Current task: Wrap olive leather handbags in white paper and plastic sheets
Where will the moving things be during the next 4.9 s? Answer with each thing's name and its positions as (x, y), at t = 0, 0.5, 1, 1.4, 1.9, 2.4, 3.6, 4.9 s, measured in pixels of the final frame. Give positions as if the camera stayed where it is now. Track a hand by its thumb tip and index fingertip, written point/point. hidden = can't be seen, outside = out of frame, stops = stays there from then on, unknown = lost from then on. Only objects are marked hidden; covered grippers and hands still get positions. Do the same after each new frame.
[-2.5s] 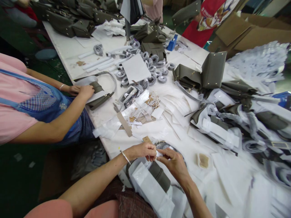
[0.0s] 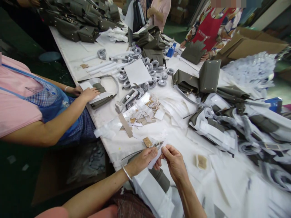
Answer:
narrow white paper strip: (156, 155) (152, 152) (152, 152) (149, 133) (152, 131) stops
thin white tissue strip: hidden hidden hidden (152, 173) (152, 168) (163, 189) (175, 160) (170, 158)
left hand: (158, 149)/(161, 159) (146, 150)/(154, 163) (144, 165)/(146, 163) (142, 153)/(145, 141) (145, 167)/(155, 164) (160, 174)/(164, 177) (169, 153)/(168, 153) (169, 155)/(171, 150)
right hand: (163, 148)/(164, 154) (154, 171)/(153, 176) (142, 177)/(138, 175) (157, 177)/(156, 178) (169, 167)/(156, 171) (166, 182)/(162, 182) (179, 167)/(176, 165) (173, 163)/(169, 161)

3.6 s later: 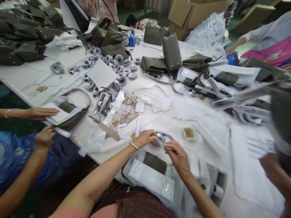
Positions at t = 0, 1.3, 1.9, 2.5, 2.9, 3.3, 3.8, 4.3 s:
thin white tissue strip: (162, 144) (159, 144) (161, 143) (162, 135) (164, 140) (163, 141) (161, 142) (159, 141)
left hand: (157, 140)/(157, 140) (158, 141)/(160, 136) (160, 132)/(155, 141) (161, 135)/(159, 138) (161, 137)/(161, 141) (162, 145)/(162, 142) (160, 147)/(160, 144) (160, 141)/(160, 140)
right hand: (165, 149)/(163, 149) (162, 147)/(158, 148) (164, 142)/(161, 144) (164, 140)/(161, 139) (163, 141)/(167, 144) (163, 142)/(166, 142) (162, 142)/(163, 145) (161, 147)/(159, 140)

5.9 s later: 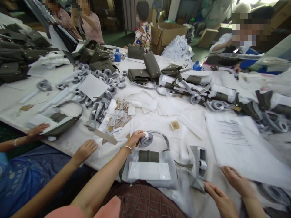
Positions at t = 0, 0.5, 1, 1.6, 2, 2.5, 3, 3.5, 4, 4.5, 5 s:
olive handbag with coiled strap in white wrapping: (148, 163) (148, 163) (148, 163) (148, 163) (148, 163) (148, 163) (148, 163) (153, 162) (152, 160) (155, 157) (202, 145)
thin white tissue strip: (146, 134) (145, 135) (144, 135) (146, 137) (147, 138) (148, 138) (152, 135) (157, 132) (157, 132) (157, 134) (192, 119)
left hand: (146, 134)/(145, 134) (145, 135)/(144, 134) (145, 136)/(144, 134) (145, 138)/(145, 136) (147, 139)/(146, 137) (146, 137)/(146, 137) (149, 137)/(149, 136) (134, 140)/(136, 138) (142, 138)/(141, 139) (143, 136)/(142, 135) (178, 128)/(176, 123)

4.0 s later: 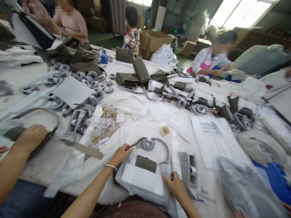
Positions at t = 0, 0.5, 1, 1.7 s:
olive handbag with coiled strap in white wrapping: (144, 171) (148, 169) (194, 152) (201, 132)
thin white tissue strip: (149, 139) (149, 143) (182, 126) hidden
left hand: (133, 148)/(131, 149) (134, 147)/(133, 146) (170, 137)/(168, 131) (148, 142)/(150, 137)
right hand: (165, 176)/(169, 177) (176, 170)/(176, 170) (228, 154)/(226, 154) (179, 150)/(174, 148)

